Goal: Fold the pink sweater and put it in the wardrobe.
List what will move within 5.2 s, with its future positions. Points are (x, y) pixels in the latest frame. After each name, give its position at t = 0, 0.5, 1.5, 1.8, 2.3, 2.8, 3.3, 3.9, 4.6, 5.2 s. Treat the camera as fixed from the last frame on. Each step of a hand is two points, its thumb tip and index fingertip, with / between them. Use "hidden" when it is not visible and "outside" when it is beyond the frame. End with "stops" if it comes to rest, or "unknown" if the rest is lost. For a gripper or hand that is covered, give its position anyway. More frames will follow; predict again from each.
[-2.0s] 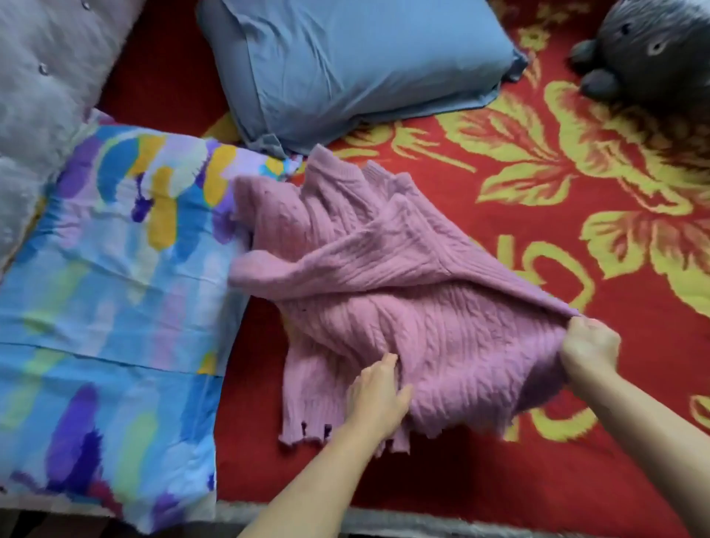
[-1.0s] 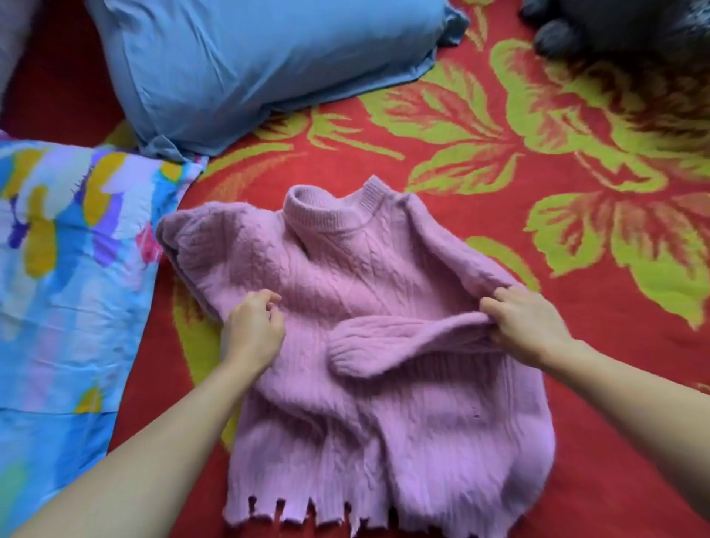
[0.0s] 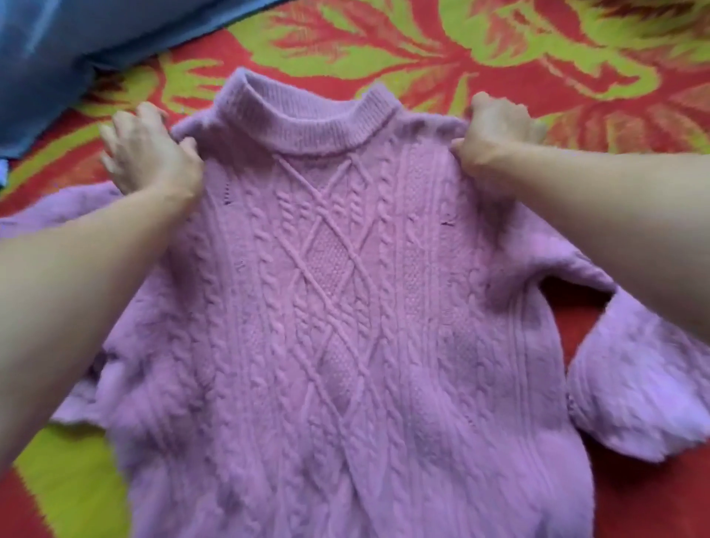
pink cable-knit sweater: (344, 327) (348, 317) (377, 370) (302, 390) (260, 394) (287, 381) (264, 411) (270, 414) (258, 403) (237, 396)
left hand: (184, 139)/(158, 122) (480, 263)/(475, 266) (341, 224)/(350, 229) (245, 251)/(249, 273) (216, 497)/(239, 530) outside outside outside outside outside
right hand: (461, 138)/(474, 115) (659, 345)/outside outside/(525, 489) outside/(433, 521) outside/(412, 537) outside (298, 515)/(341, 468) (435, 512)/(438, 517) (305, 288)/(358, 277) (380, 218)/(363, 190)

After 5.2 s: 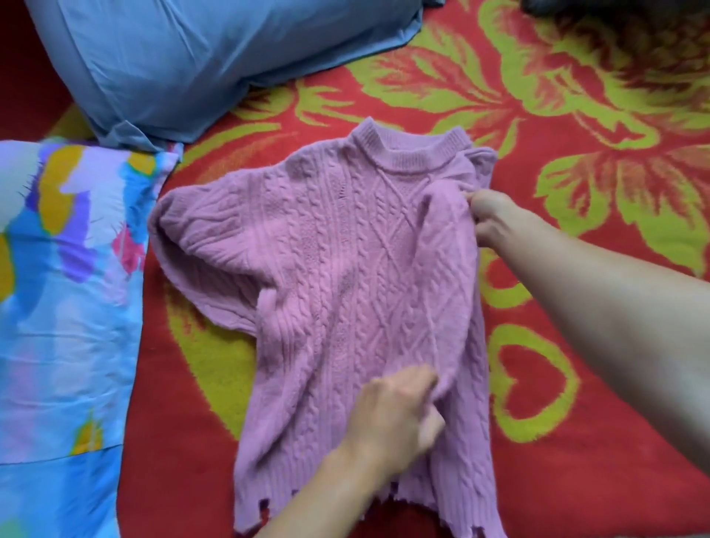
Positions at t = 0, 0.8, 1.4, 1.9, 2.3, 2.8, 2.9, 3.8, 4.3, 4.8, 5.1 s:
pink cable-knit sweater: (361, 316) (377, 310) (379, 319) (356, 317) (336, 308) (306, 299) (290, 298) (366, 308) (410, 315) (439, 335) (391, 328)
left hand: (428, 407)/(428, 396) (439, 394)/(437, 397) (424, 384)/(383, 377) (213, 297)/(192, 321) (65, 227)/(57, 230) (16, 274)/(14, 263) (13, 286)/(29, 269) (289, 353)/(259, 344) (381, 468)/(359, 439) (286, 288)/(289, 297) (296, 365)/(278, 372)
right hand: (455, 214)/(449, 194) (438, 225)/(437, 239) (433, 250)/(435, 208) (374, 256)/(379, 229) (254, 274)/(263, 273) (179, 179)/(202, 208) (129, 147)/(160, 174) (436, 155)/(440, 153) (492, 252)/(498, 238) (447, 325)/(431, 317) (354, 517)/(348, 480)

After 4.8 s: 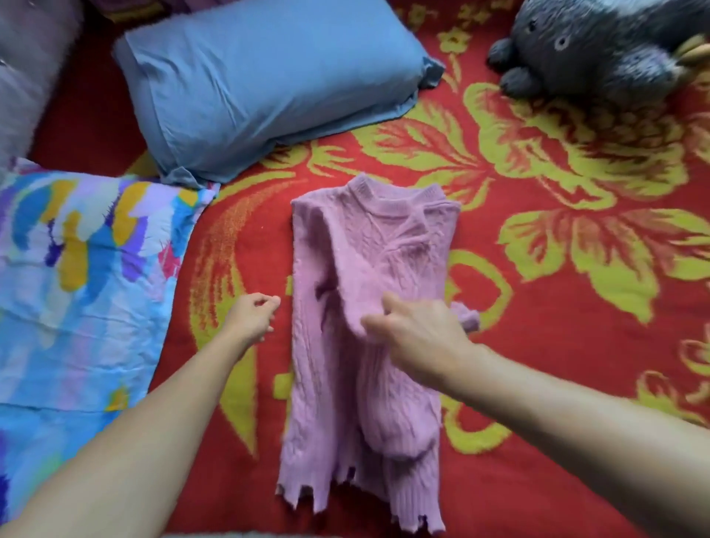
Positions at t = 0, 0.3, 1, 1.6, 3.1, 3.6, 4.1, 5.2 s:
pink cable-knit sweater: (372, 338) (353, 343) (360, 353) (367, 266) (378, 255) (388, 297) (366, 339) hidden
left hand: (277, 299)/(279, 306) (279, 361)/(266, 367) (310, 445)/(299, 444) (335, 204)/(339, 211) (369, 246)/(366, 242) (360, 260)/(324, 228) (309, 316)/(291, 269) unknown
right hand: (377, 331)/(369, 325) (305, 485)/(307, 459) (421, 448)/(418, 470) (432, 229)/(430, 230) (427, 239)/(430, 250) (441, 286)/(459, 291) (417, 296)/(448, 252) unknown

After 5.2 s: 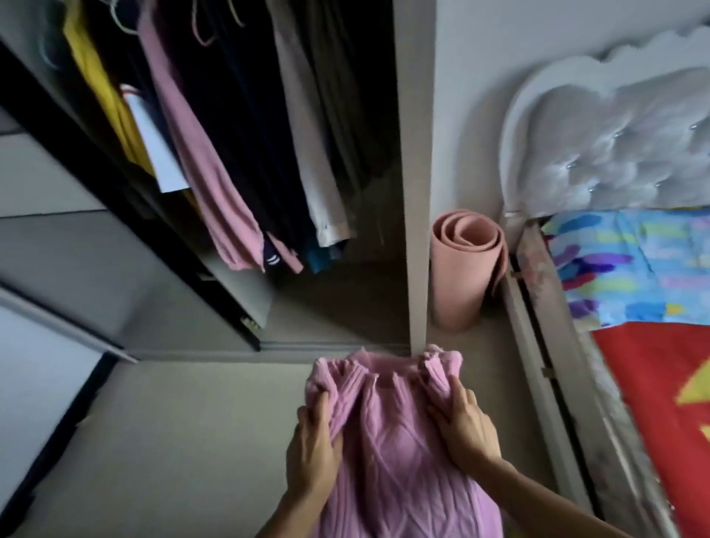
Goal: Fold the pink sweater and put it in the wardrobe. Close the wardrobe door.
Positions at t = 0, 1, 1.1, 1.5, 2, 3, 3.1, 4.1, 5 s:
pink cable-knit sweater: (394, 449) (291, 353) (293, 350) (301, 319) (303, 306) (299, 302) stops
grey sliding wardrobe door: (94, 238) (94, 238) (94, 238) (94, 238) (94, 238) (94, 238) (94, 238) (94, 238) outside
left hand: (342, 434)/(325, 392) (264, 345)/(255, 328) (269, 343)/(261, 326) (280, 310)/(272, 296) (287, 297)/(285, 290) (268, 342)/(269, 341) (259, 348)/(259, 348) (32, 253)/(37, 251) outside
right hand: (427, 405)/(447, 373) (310, 329)/(323, 316) (312, 328)/(325, 315) (316, 300)/(328, 290) (314, 291)/(322, 279) (300, 324)/(303, 320) (295, 331)/(297, 329) (102, 225)/(114, 225) outside

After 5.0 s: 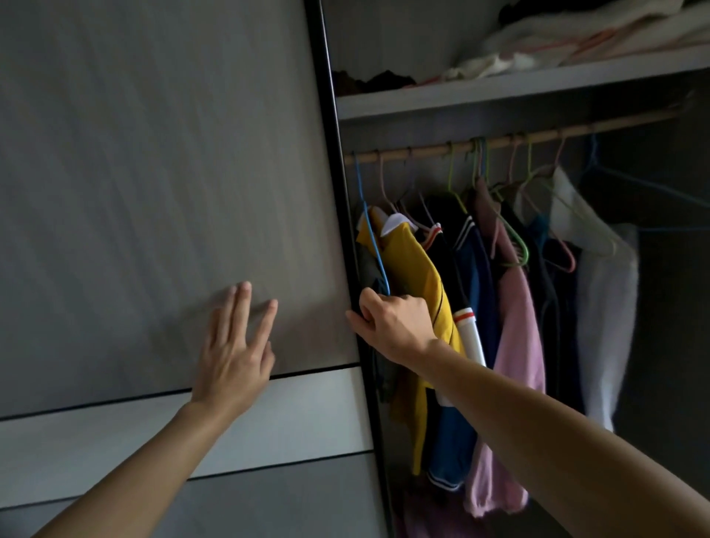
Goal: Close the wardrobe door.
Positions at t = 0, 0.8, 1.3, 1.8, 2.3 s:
grey sliding wardrobe door: (177, 272) (303, 260) (395, 232) (466, 227) (519, 228)
left hand: (266, 341)/(267, 300) (318, 329)/(337, 319) (427, 312)/(444, 302) (553, 292)/(566, 282) (638, 281)/(644, 270)
right hand: (352, 308)/(373, 313) (473, 292)/(497, 298) (560, 299)/(578, 288) (656, 277)/(705, 269) outside

